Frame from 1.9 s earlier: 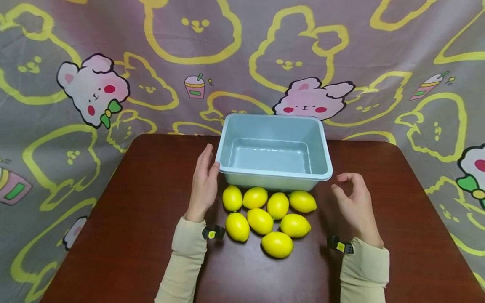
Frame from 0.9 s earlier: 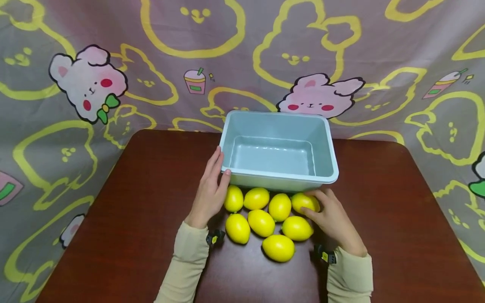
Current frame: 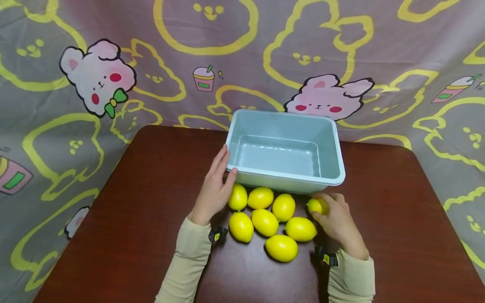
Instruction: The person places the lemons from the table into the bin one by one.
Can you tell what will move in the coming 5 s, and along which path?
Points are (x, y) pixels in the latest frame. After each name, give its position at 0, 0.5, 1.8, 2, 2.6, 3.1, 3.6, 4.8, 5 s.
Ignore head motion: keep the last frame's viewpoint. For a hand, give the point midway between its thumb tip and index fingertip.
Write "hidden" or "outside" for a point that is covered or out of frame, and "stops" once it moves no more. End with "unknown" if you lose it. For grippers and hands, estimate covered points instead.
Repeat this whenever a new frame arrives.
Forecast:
yellow lemon: (319, 206) (322, 206) (327, 203) (331, 204) (330, 210) (333, 211) (332, 200) (325, 165) (324, 163)
right hand: (314, 206) (319, 207) (323, 205) (325, 205) (322, 212) (324, 213) (323, 202) (316, 166) (315, 165)

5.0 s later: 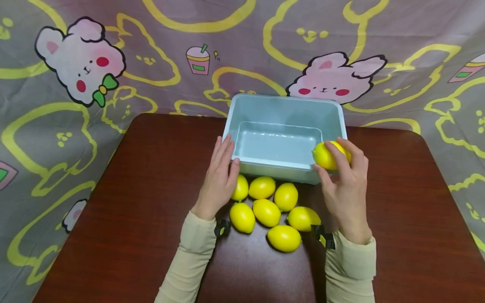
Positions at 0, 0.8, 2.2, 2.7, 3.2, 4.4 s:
yellow lemon: (331, 155) (328, 152) (302, 162) stops
right hand: (320, 156) (320, 153) (329, 155) (334, 161) (311, 194) (298, 219)

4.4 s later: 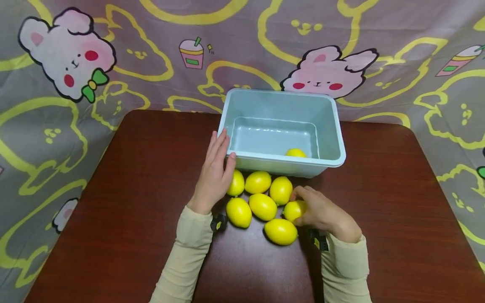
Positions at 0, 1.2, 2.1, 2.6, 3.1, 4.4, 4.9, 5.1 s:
yellow lemon: (297, 211) (313, 200) (313, 197) (312, 192) (311, 194) (313, 165) (316, 154) (317, 152)
right hand: (294, 213) (307, 202) (307, 198) (307, 193) (303, 194) (304, 168) (304, 156) (305, 154)

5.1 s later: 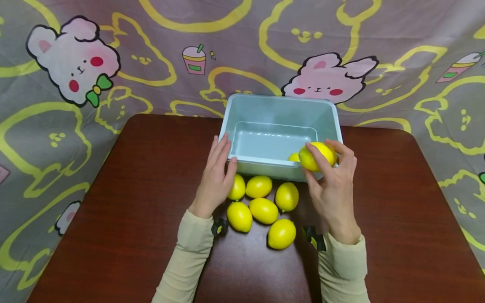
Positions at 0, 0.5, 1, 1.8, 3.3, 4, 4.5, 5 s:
yellow lemon: (318, 157) (318, 154) (319, 151) (317, 149) (243, 139) stops
right hand: (305, 158) (307, 155) (309, 154) (311, 154) (299, 166) (283, 192) (275, 198) (280, 199)

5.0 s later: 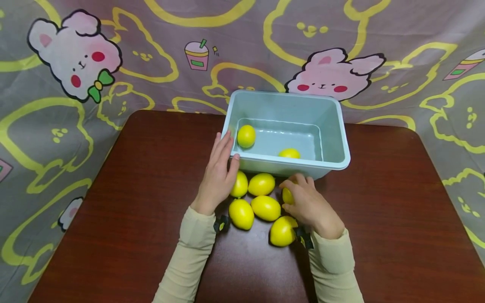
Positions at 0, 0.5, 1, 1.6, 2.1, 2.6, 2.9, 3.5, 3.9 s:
right hand: (282, 197) (291, 195) (291, 201) (290, 202) (290, 204) (291, 202) (290, 200) (287, 195) (285, 195)

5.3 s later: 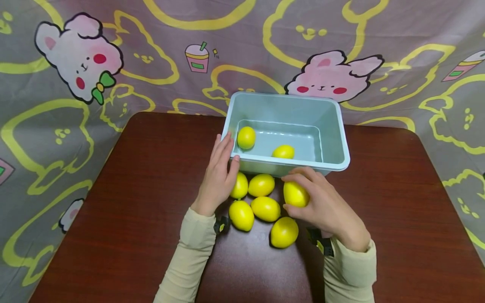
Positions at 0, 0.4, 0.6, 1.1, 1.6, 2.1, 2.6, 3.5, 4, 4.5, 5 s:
yellow lemon: (296, 194) (297, 193) (297, 191) (301, 186) (304, 179) (308, 173) (315, 167) (325, 153) (328, 149) stops
right hand: (284, 195) (285, 193) (286, 191) (289, 185) (296, 180) (300, 175) (305, 170) (319, 156) (323, 153) (324, 150) (326, 149)

